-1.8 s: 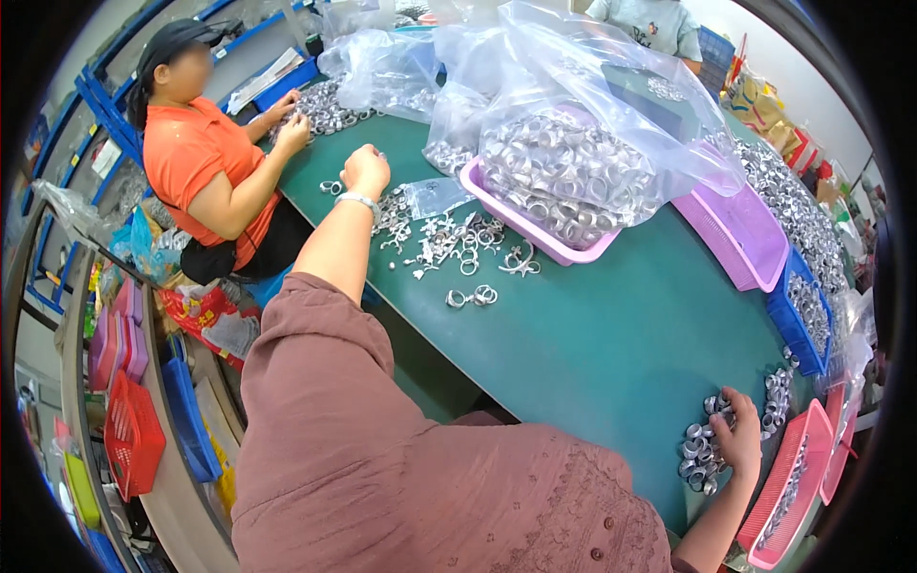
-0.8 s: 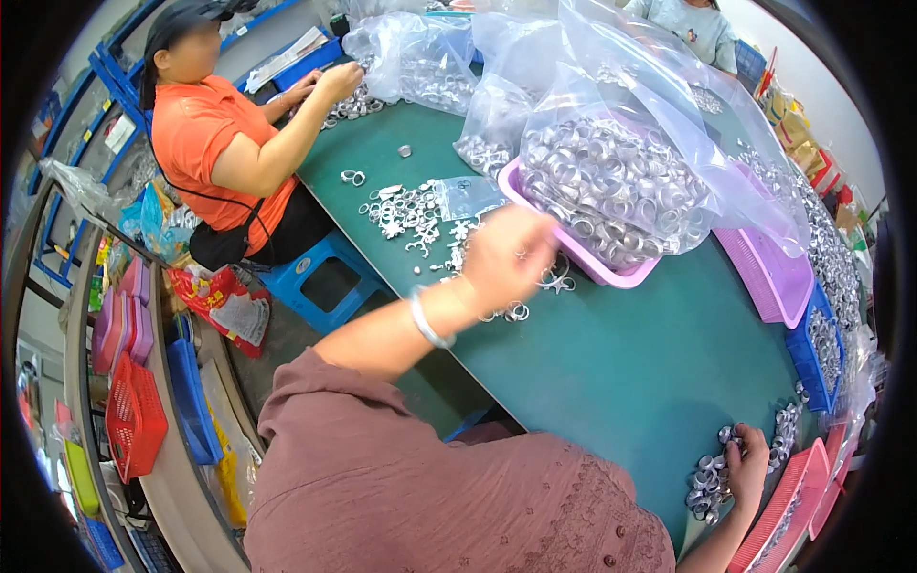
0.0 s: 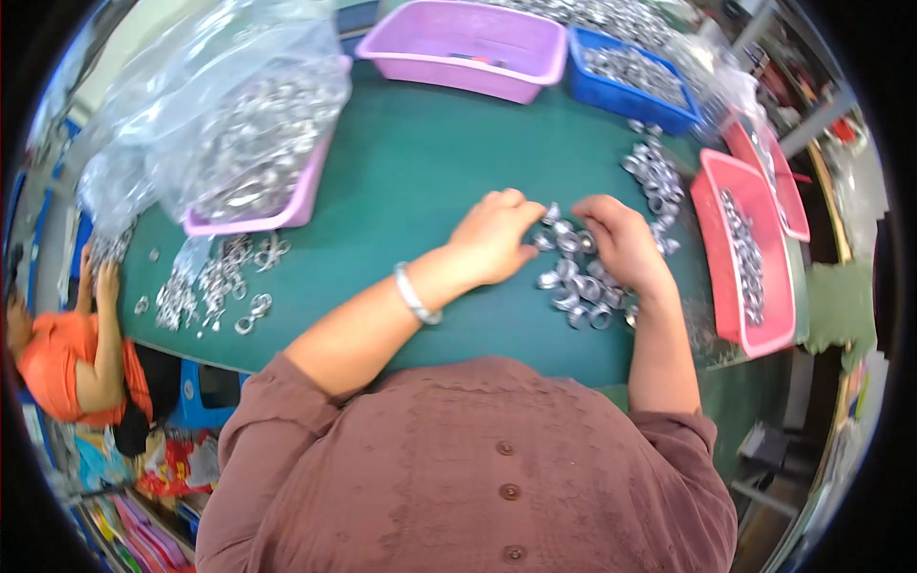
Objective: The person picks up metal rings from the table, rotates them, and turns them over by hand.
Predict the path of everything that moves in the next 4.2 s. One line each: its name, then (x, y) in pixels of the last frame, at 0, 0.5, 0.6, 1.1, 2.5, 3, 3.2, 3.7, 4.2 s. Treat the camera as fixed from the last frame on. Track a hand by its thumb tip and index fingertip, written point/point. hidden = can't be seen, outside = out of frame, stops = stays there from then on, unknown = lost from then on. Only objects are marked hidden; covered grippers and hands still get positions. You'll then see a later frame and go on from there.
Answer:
silver metal ring: (545, 241) (535, 240) (532, 236) (524, 225) (535, 240) (535, 241) (536, 240) (538, 236) hidden
left hand: (531, 250)/(540, 218) (532, 251)/(535, 228) (527, 250)/(530, 228) (530, 245)/(535, 208) (527, 253)/(548, 200) (529, 255)/(548, 201) (531, 251)/(542, 199) (528, 248)/(529, 195) (523, 231)/(538, 190)
right hand: (592, 224)/(580, 212) (563, 243)/(568, 232) (564, 244)/(566, 231) (568, 240)/(573, 188) (544, 247)/(545, 237) (546, 245)/(547, 237) (548, 246)/(550, 238) (553, 233)/(551, 227) (644, 90)/(637, 82)

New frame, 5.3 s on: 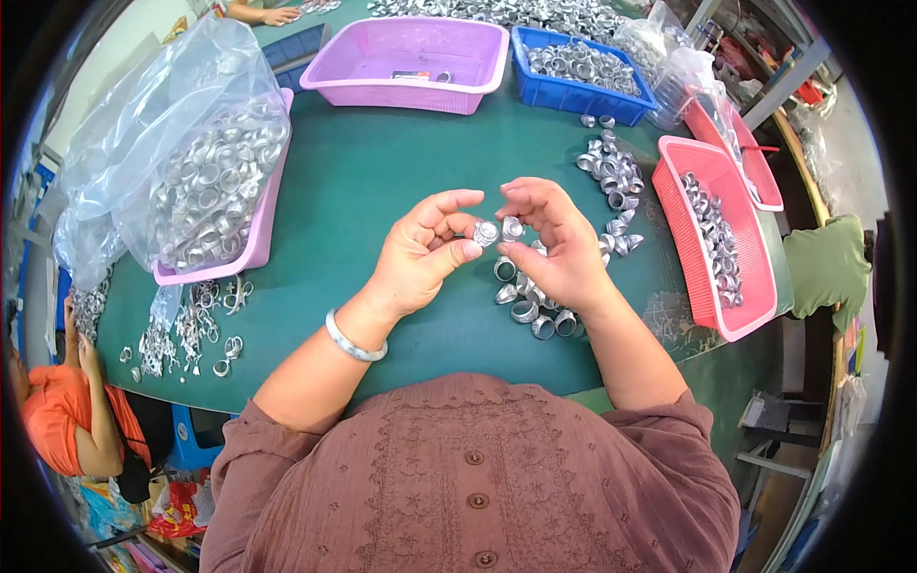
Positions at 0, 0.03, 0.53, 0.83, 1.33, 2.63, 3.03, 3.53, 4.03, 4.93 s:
silver metal ring: (486, 232) (486, 232) (483, 232) (481, 235) (475, 226) (469, 236) (475, 249) hidden hidden hidden
silver metal ring: (504, 269) (504, 269) (504, 269) (504, 269) (504, 269) (504, 269) (504, 269) (504, 269) (504, 269) (482, 246)
left hand: (476, 246)/(476, 197) (476, 247)/(475, 196) (478, 249)/(479, 195) (478, 253)/(487, 214) (462, 227)/(476, 202) (473, 254)/(471, 192) (469, 231)/(493, 224) (283, 91)/(296, 57) (418, 162)/(428, 127) (473, 243)/(489, 220)
right hand: (505, 245)/(507, 205) (504, 245)/(508, 206) (503, 248)/(511, 224) (502, 251)/(505, 220) (524, 227)/(511, 204) (504, 252)/(515, 186) (497, 258)/(501, 196) (540, 233)/(539, 207) (547, 241)/(539, 225) (519, 263)/(510, 206)

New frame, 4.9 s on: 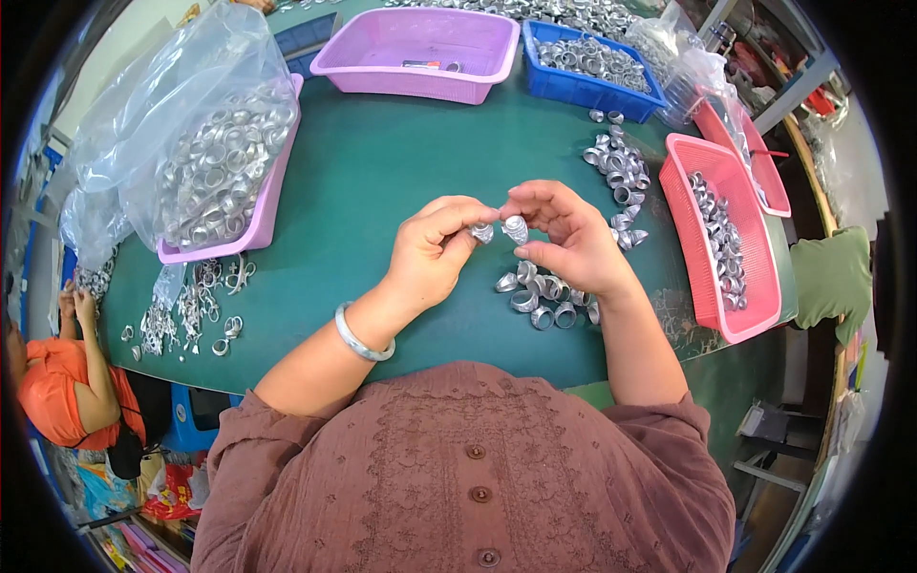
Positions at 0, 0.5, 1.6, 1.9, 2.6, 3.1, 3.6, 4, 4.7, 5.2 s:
silver metal ring: (483, 232) (475, 242) (471, 224) (469, 222) (467, 215) (467, 224) (466, 231) (426, 199) hidden hidden
silver metal ring: (514, 228) (504, 239) (518, 216) (519, 214) (522, 213) (512, 220) (499, 227) (455, 200) hidden hidden
silver metal ring: hidden hidden hidden hidden hidden hidden hidden (510, 286) (510, 286) (485, 247)
silver metal ring: hidden hidden hidden hidden hidden hidden hidden hidden (531, 250) (521, 229)
left hand: (475, 230)/(491, 208) (464, 237)/(475, 188) (460, 229)/(479, 211) (448, 215)/(484, 209) (453, 210)/(478, 203) (475, 242)/(464, 174) (477, 242)/(486, 205) (450, 187)/(463, 171) (494, 280)/(502, 236) (487, 258)/(497, 238)
right hand: (520, 251)/(512, 194) (510, 254)/(504, 203) (530, 224)/(514, 192) (530, 222)/(514, 190) (529, 227)/(517, 186) (512, 240)/(525, 168) (502, 248)/(505, 210) (530, 242)/(529, 214) (536, 254)/(537, 238) (525, 240)/(518, 227)

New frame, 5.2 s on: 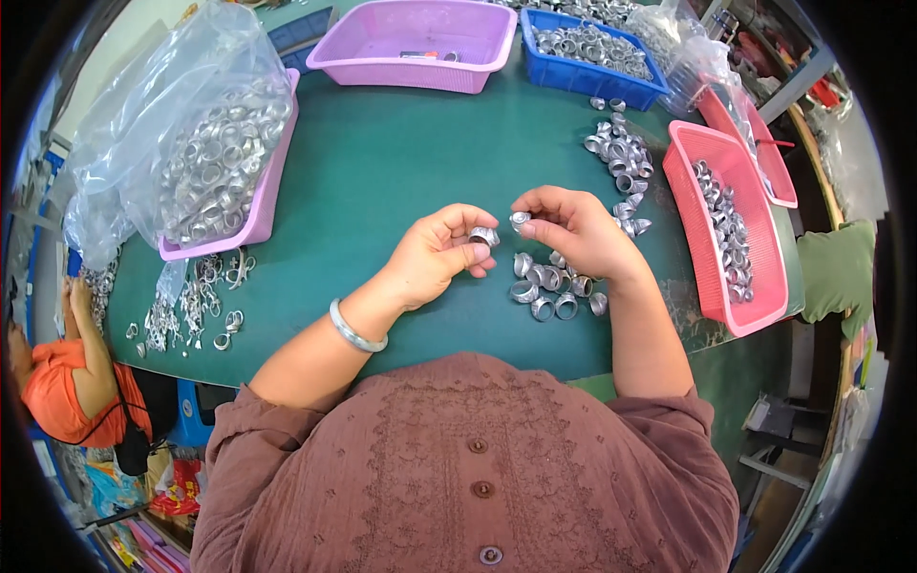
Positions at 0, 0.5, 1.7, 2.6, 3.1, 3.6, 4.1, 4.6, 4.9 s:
silver metal ring: (520, 219) (506, 222) (491, 235) (646, 144) hidden hidden hidden hidden hidden
silver metal ring: hidden hidden hidden (521, 265) (521, 265) (512, 245) (511, 250) stops
left hand: (486, 249)/(496, 228) (468, 227)/(489, 207) (467, 232)/(476, 223) (469, 237)/(484, 221) (476, 250)/(491, 219) (483, 248)/(496, 224) (487, 260)/(499, 225) stops
right hand: (525, 230)/(517, 217) (514, 229)/(498, 206) (504, 245)/(495, 220) (652, 160)/(658, 143) (542, 256)/(547, 232) (508, 270)/(513, 236) stops

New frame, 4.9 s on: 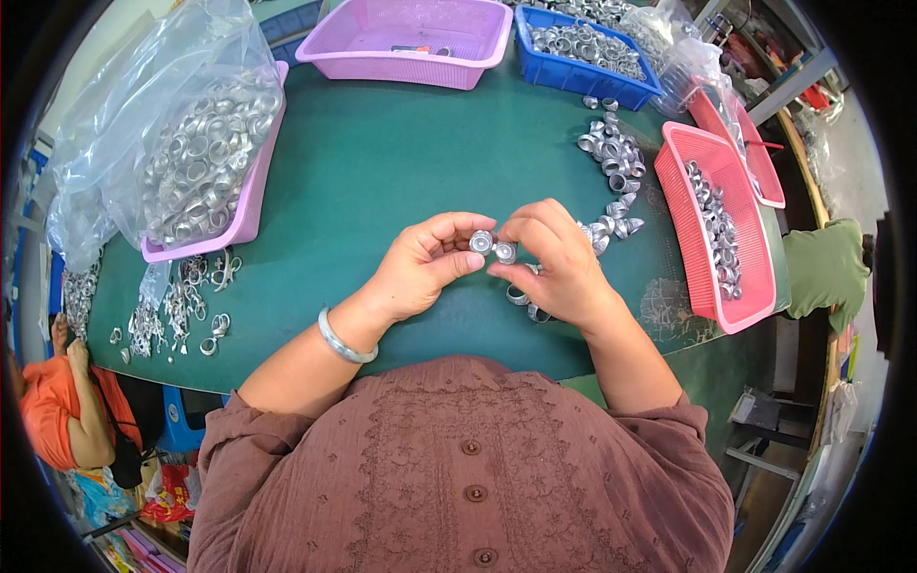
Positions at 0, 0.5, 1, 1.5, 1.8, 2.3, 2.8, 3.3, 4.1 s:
silver metal ring: (481, 242) (485, 243) (482, 244) (487, 254) (491, 259) (487, 251) (466, 222) (465, 222) (473, 237)
silver metal ring: hidden (531, 273) (531, 273) (518, 247) (515, 255) (509, 247) (517, 237) stops
left hand: (480, 259)/(492, 224) (484, 259)/(495, 226) (481, 260)/(492, 227) (486, 268)/(502, 240) (488, 273)/(505, 240) (487, 264)/(501, 233) (447, 214)/(480, 214) (444, 213)/(482, 216) (475, 253)/(470, 201)
right hand: (500, 270)/(510, 241) (707, 186)/(727, 172) (535, 274)/(542, 265) (527, 242)/(513, 229) (528, 249)/(510, 236) (516, 264)/(507, 228) (539, 233)/(510, 217) (544, 227)/(510, 216) (518, 250)/(530, 187)

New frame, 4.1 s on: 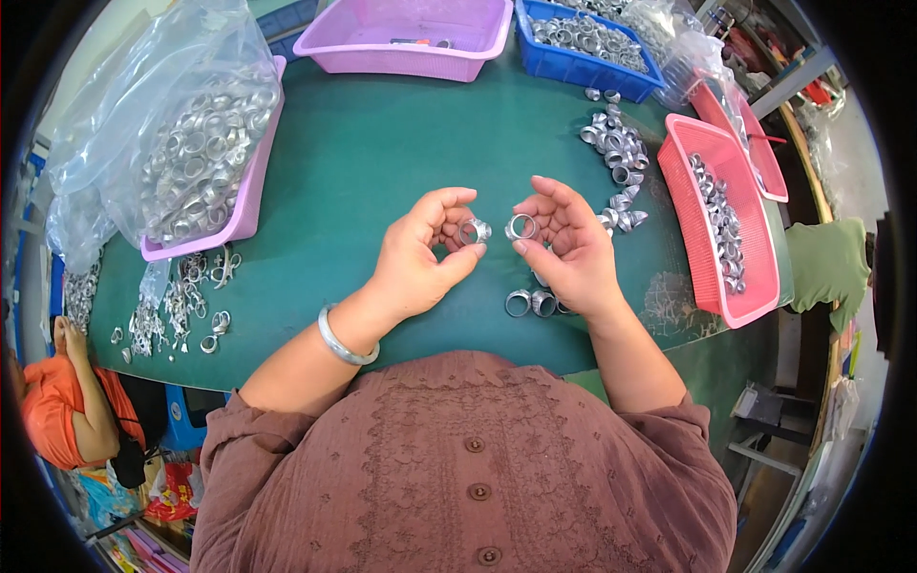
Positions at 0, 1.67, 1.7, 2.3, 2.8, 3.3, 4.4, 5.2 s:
silver metal ring: (476, 231) (494, 252) (481, 244) (83, 68) hidden hidden hidden hidden
silver metal ring: (521, 228) hidden hidden (99, 40) hidden hidden hidden hidden
silver metal ring: (517, 304) (517, 304) (517, 304) (517, 304) (517, 304) (487, 245) (479, 217) hidden
silver metal ring: hidden hidden hidden hidden (540, 270) (521, 241) (532, 256) (572, 286)
left hand: (478, 247)/(472, 194) (490, 265)/(496, 223) (491, 269)/(499, 235) (123, 36)/(108, 25) (515, 322)/(520, 269) (488, 265)/(498, 228) (489, 220)/(489, 213) (557, 224)/(565, 208)
right hand: (521, 244)/(533, 180) (503, 259)/(507, 201) (503, 262)/(507, 203) (560, 210)/(559, 184) (547, 282)/(549, 254) (523, 268)/(521, 234) (528, 279)/(532, 235) (568, 310)/(575, 273)

